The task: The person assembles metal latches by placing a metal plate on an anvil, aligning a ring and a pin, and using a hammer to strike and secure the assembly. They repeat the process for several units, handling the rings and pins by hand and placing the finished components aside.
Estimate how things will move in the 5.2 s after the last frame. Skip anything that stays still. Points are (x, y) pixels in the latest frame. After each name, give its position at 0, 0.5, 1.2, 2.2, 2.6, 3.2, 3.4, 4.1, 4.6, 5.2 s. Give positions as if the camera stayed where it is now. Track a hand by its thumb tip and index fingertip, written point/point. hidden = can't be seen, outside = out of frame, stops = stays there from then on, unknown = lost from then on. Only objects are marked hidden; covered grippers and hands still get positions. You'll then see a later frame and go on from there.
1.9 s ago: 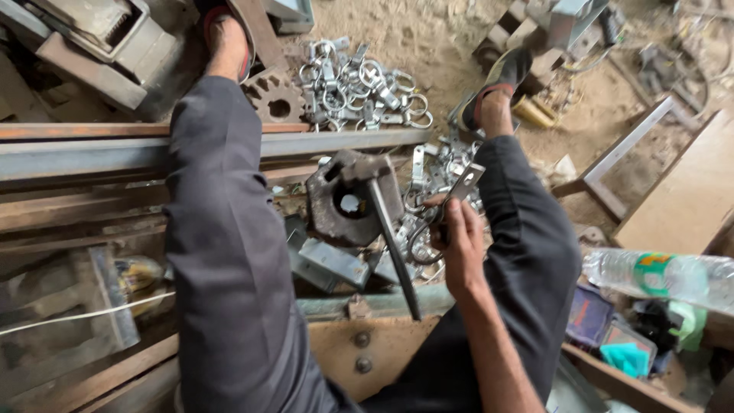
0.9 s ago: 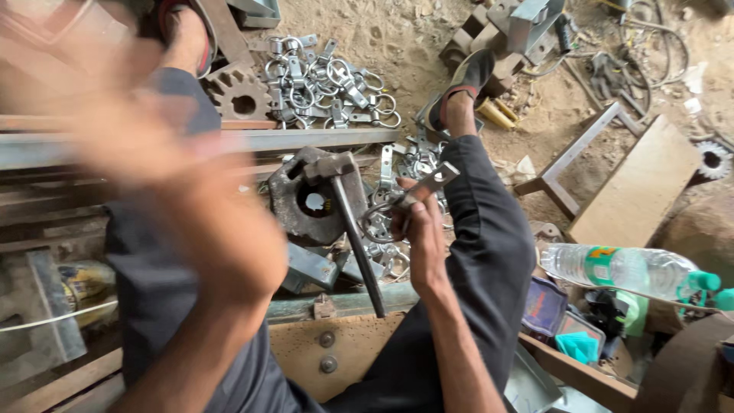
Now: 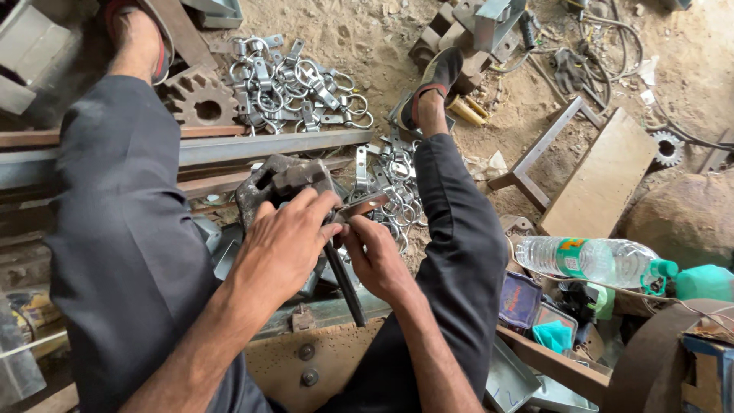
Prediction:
steel latch with ring and plate: (346, 212) (340, 215) (327, 226) (328, 212) (329, 203) (325, 198) (328, 197) (353, 191) (356, 194) (345, 204)
left hand: (340, 227)/(333, 204) (332, 227)/(333, 200) (319, 232)/(324, 210) (341, 210)/(333, 197) (352, 207)/(321, 201) (338, 208)/(320, 200) (329, 219)/(318, 193) (334, 183)/(322, 178) (352, 183)/(346, 180) (321, 168)/(325, 186)
right hand: (341, 228)/(347, 236) (338, 235)/(337, 225) (325, 244)/(326, 243) (320, 239)/(321, 247) (325, 231)/(322, 245) (332, 219)/(328, 234) (354, 198)/(346, 177) (367, 202)/(375, 188) (381, 198)/(377, 195) (393, 207)/(369, 199)

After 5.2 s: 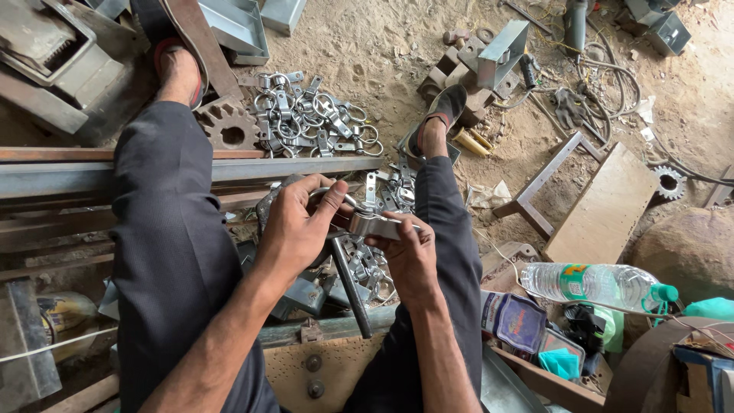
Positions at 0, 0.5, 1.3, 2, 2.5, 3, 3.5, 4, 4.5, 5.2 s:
steel latch with ring and plate: (364, 219) (366, 214) (364, 210) (370, 213) (367, 209) (356, 206) (339, 225) (337, 222) (323, 215) (350, 224)
left hand: (345, 185)/(346, 202) (353, 186)/(341, 208) (357, 184)/(346, 197) (357, 183)/(349, 205) (357, 183)/(344, 199) (430, 173)/(406, 105) outside unknown
right hand: (407, 223)/(385, 216) (393, 225)/(378, 214) (385, 223)/(374, 217) (394, 221)/(377, 216) (390, 218)/(377, 213) (382, 215)/(372, 217) (367, 224)/(358, 225) (370, 220)/(360, 224) (365, 215)/(353, 222) (394, 224)/(371, 223)

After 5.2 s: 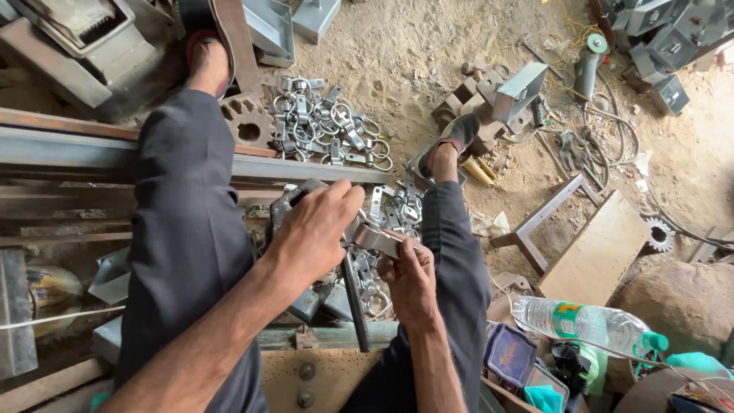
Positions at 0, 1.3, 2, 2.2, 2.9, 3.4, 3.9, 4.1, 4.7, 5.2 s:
steel latch with ring and plate: (365, 235) (368, 230) (328, 237) (331, 247) (312, 244) (308, 244) (307, 229) (306, 153) (314, 82) (314, 82)
metal-handled hammer: (346, 264) (346, 264) (353, 246) (371, 255) (392, 249) (363, 246) (360, 254) (370, 258) (352, 263) (330, 255)
left hand: (328, 225)/(345, 210) (338, 237)/(354, 197) (321, 243)/(326, 249) (323, 253)/(326, 259) (295, 257)/(302, 267) (293, 259)/(302, 270) (302, 243)/(311, 247) (311, 171)/(292, 169) (369, 238)/(365, 202) (357, 267)/(363, 231)
right hand: (407, 241)/(383, 236) (410, 232)/(386, 245) (349, 262)/(362, 226) (366, 261)/(379, 230) (382, 259)/(388, 232) (356, 261)/(358, 233) (353, 265)/(360, 240) (362, 263)/(369, 239) (346, 272)/(374, 226) (380, 214)/(398, 196)

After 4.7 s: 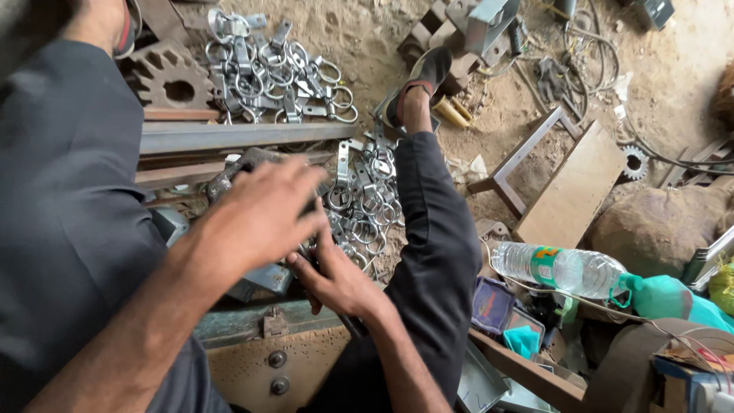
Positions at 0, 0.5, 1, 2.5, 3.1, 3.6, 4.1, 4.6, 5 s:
metal-handled hammer: (307, 247) (278, 239) (286, 239) (284, 246) (287, 249) (284, 247) (262, 291) stops
steel latch with ring and plate: (342, 177) (342, 177) (342, 177) (335, 194) (338, 193) (334, 194) (349, 197) (375, 203) (352, 195)
left hand: (319, 222)/(312, 180) (309, 256)/(313, 214) (311, 245)/(311, 230) (321, 253)/(315, 235) (314, 249)/(311, 236) (311, 248)/(310, 236) (411, 263)/(416, 198) (679, 391)/(692, 162) (557, 355)/(540, 128)
right hand: (299, 261)/(328, 204) (338, 186)/(358, 163) (330, 199)/(337, 190) (326, 225)/(331, 214) (328, 217)/(328, 211) (321, 227)/(322, 219) (365, 201)/(365, 194) (373, 202)/(368, 189) (372, 198)/(368, 185)

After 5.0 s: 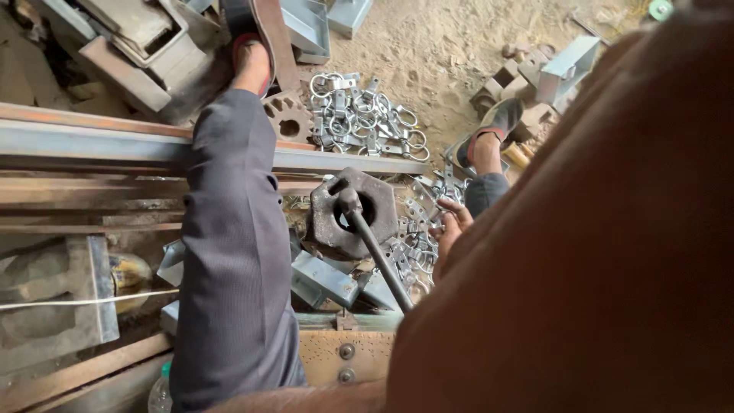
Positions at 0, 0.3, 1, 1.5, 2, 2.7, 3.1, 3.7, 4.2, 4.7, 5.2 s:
steel latch with ring and plate: (434, 209) (451, 209) (401, 177) (390, 209) (388, 210) (390, 210) (386, 203) (393, 209) (398, 226) (389, 236) (390, 233)
left hand: (619, 261)/(606, 119) (527, 220)/(503, 115) (412, 174)/(422, 184) (391, 216)/(378, 222) (394, 217)/(366, 225) (391, 214)/(367, 227) (380, 217)/(373, 211) (380, 210)/(390, 195) (392, 233)/(381, 228) (372, 241)/(366, 239) (376, 236)/(365, 237)
right hand: (452, 211)/(449, 200) (459, 210)/(457, 200) (471, 211)/(458, 185) (428, 206)/(432, 187) (421, 210)/(424, 194) (415, 207)/(420, 196) (446, 193)/(422, 187) (450, 201)/(440, 208) (449, 206)/(443, 231) (441, 222)/(431, 258) (447, 221)/(424, 230)

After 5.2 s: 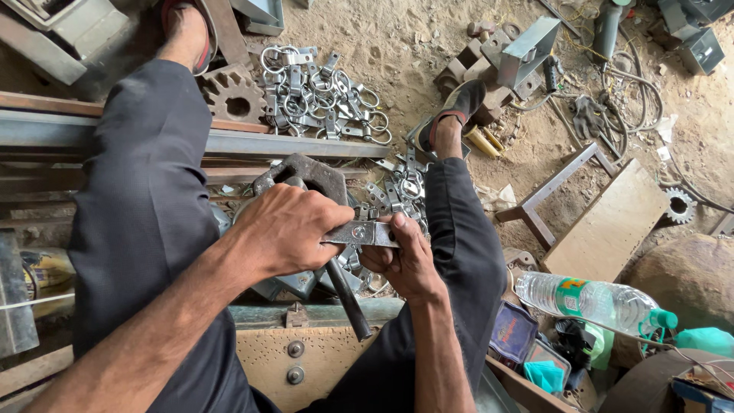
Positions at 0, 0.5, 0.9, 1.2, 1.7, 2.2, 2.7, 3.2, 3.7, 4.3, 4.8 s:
steel latch with ring and plate: (342, 232) (345, 229) (336, 208) (334, 204) (335, 206) (335, 204) (334, 202) (334, 202) (334, 203) (335, 193) (328, 192)
left hand: (326, 235)/(314, 236) (339, 239)/(325, 232) (334, 223)/(321, 210) (331, 214)/(320, 206) (332, 214)/(315, 209) (331, 212)/(313, 210) (335, 211)/(315, 205) (329, 206)/(313, 209) (326, 206)/(314, 211) (318, 191)/(318, 193) (320, 190)/(317, 189)
right hand: (403, 218)/(379, 228) (401, 208)/(393, 246) (377, 215)/(377, 193) (367, 215)/(370, 196) (369, 212)/(373, 199) (368, 209)/(374, 198) (368, 206)/(382, 197) (369, 205)/(385, 197) (371, 205)/(386, 196) stops

